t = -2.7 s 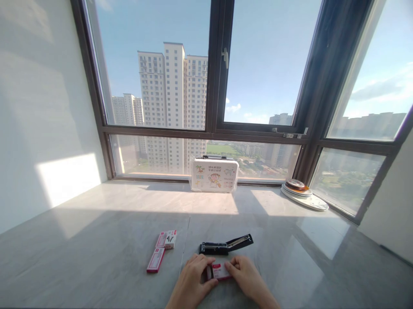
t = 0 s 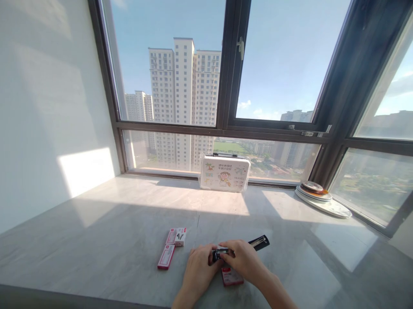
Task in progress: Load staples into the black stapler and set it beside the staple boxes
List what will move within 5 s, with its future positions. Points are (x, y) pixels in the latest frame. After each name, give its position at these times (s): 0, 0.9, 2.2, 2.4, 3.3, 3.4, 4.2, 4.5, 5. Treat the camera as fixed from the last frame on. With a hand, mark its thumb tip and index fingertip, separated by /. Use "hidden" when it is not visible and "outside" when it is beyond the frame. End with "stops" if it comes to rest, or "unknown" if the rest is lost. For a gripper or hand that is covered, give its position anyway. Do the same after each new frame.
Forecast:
black stapler: (237, 250) (230, 253) (236, 264) stops
pink staple box: (232, 277) (232, 277) (225, 273) (225, 273) hidden hidden hidden hidden hidden
pink staple box: (166, 257) (166, 257) (166, 257) (166, 257) (222, 269) (226, 271) (225, 271) (225, 271) hidden
pink staple box: (171, 236) (171, 236) (171, 236) (171, 236) (171, 236) (171, 236) (175, 263) (210, 268) (227, 273)
left hand: (222, 260)/(219, 255) (222, 262)/(221, 257) (227, 298)/(227, 255) (224, 284)/(223, 251) (224, 288)/(222, 256) (231, 295)/(229, 258) (174, 275)/(177, 261) (211, 284)/(212, 256) (234, 306)/(232, 258)

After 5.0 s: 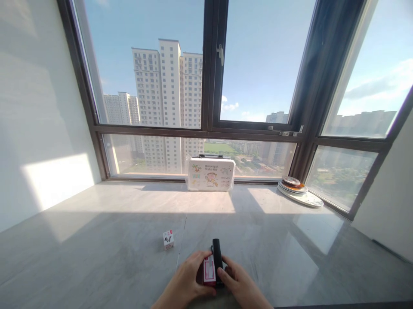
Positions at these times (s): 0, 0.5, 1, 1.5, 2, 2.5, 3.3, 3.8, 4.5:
black stapler: (217, 260) (217, 262) (218, 262) (219, 258) (278, 245) stops
pink staple box: (209, 270) (208, 268) (208, 268) (210, 265) (272, 251) stops
small white box: (168, 239) (168, 239) (198, 248) (207, 245) (262, 236) stops
left hand: (215, 299)/(214, 255) (164, 231)/(161, 241) (196, 239)/(191, 257) (209, 241)/(203, 268) (265, 239)/(264, 252) (209, 229)/(212, 237) (210, 260)/(210, 242) unknown
right hand: (218, 269)/(215, 256) (218, 288)/(226, 257) (215, 292)/(212, 265) (218, 288)/(214, 271) (277, 267)/(269, 255) (283, 285)/(288, 288) (215, 260)/(215, 243) stops

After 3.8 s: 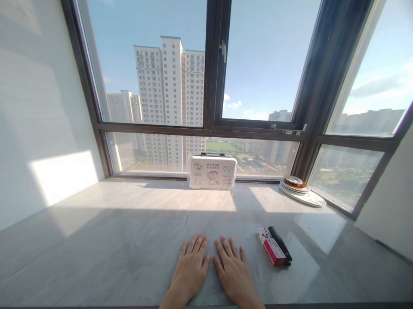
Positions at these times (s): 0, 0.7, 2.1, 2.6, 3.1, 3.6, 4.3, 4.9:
black stapler: (280, 245) (280, 245) (280, 245) (280, 245) (280, 245) (280, 245) (260, 243) (225, 245)
pink staple box: (274, 251) (274, 251) (274, 251) (274, 251) (274, 251) (265, 250) (253, 248) (206, 246)
small white box: (263, 234) (263, 234) (263, 234) (263, 234) (263, 234) (263, 234) (247, 233) (207, 231)
right hand: (215, 257)/(216, 240) (216, 258)/(216, 240) (216, 258)/(216, 241) (216, 257)/(216, 240) (216, 258)/(216, 241) (257, 243)/(253, 235) (259, 239)/(255, 244) (225, 240)/(223, 240)

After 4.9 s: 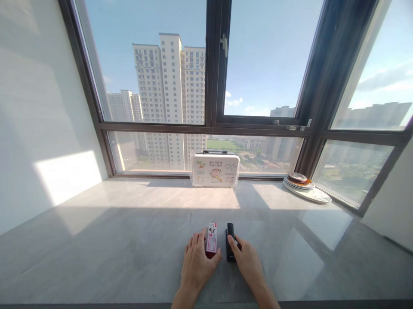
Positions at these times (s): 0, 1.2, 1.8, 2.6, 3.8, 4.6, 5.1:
black stapler: (230, 242) (237, 249) (232, 245) (230, 245) (230, 245) (230, 245) (225, 243)
pink staple box: (210, 256) (205, 248) (225, 264) (227, 266) (210, 264) (221, 265) (223, 265)
pink staple box: (211, 244) (173, 253) stops
left hand: (216, 248)/(208, 231) (202, 251)/(199, 240) (228, 276)/(225, 251) (218, 279)/(218, 264) (209, 278)/(210, 262) (213, 259)/(213, 272) (215, 256)/(217, 258)
right hand: (231, 237)/(228, 237) (238, 244)/(235, 243) (235, 244)/(229, 234) (252, 246)/(249, 257) (213, 258)/(210, 259) (230, 256)/(238, 275) (232, 236)/(231, 232)

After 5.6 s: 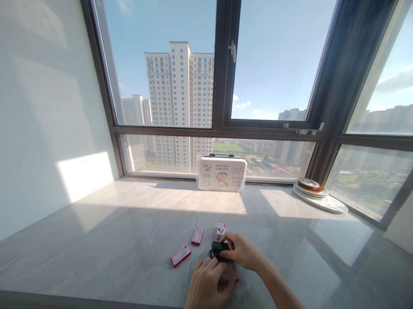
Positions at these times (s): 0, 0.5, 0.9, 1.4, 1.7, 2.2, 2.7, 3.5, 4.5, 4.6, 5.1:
black stapler: (222, 250) (223, 250) (223, 250) (243, 262) (241, 258) (188, 247) (184, 246) (188, 246) stops
pink staple box: (230, 274) (187, 269) (194, 261) hidden hidden hidden hidden (175, 256) stops
pink staple box: (197, 236) (197, 236) (197, 236) (209, 230) (211, 231) (176, 232) (173, 232) stops
pink staple box: (181, 255) (186, 255) hidden hidden hidden hidden hidden (166, 253) stops
small white box: (221, 230) (221, 230) (221, 230) (222, 230) (220, 235) (183, 235) stops
left hand: (232, 281)/(231, 273) (190, 267)/(186, 265) (196, 263)/(198, 244) (221, 248)/(220, 227) (222, 248)/(223, 236) (182, 248)/(186, 238) (176, 244)/(182, 237) (200, 255)/(207, 244) (227, 259)/(225, 240) unknown
right hand: (223, 256)/(222, 246) (224, 254)/(225, 246) (224, 253)/(226, 246) (238, 253)/(241, 254) (238, 247)/(237, 256) (190, 243)/(186, 246) (186, 243)/(181, 244) (232, 244)/(230, 234) unknown

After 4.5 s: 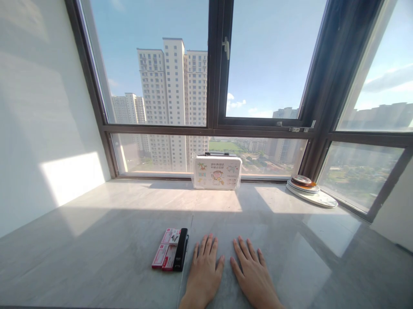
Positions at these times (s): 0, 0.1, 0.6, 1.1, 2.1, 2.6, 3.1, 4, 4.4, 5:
black stapler: (181, 249) (181, 249) (181, 249) (181, 249) (181, 249) (181, 249) (199, 235) (229, 240) stops
pink staple box: (169, 258) (169, 258) (169, 258) (169, 258) (169, 258) (169, 258) (169, 258) (169, 258) (190, 262) (222, 267)

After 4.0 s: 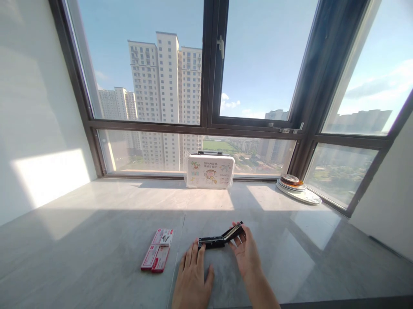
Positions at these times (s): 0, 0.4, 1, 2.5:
pink staple box: (161, 259) (182, 262) (214, 266) (218, 267)
left hand: (210, 267)/(205, 247) (180, 264)/(175, 243) (209, 276)/(210, 260) (205, 262)/(205, 257)
right hand: (243, 226)/(237, 224) (256, 248)/(246, 244) (221, 258)/(223, 269) (230, 274)/(228, 262)

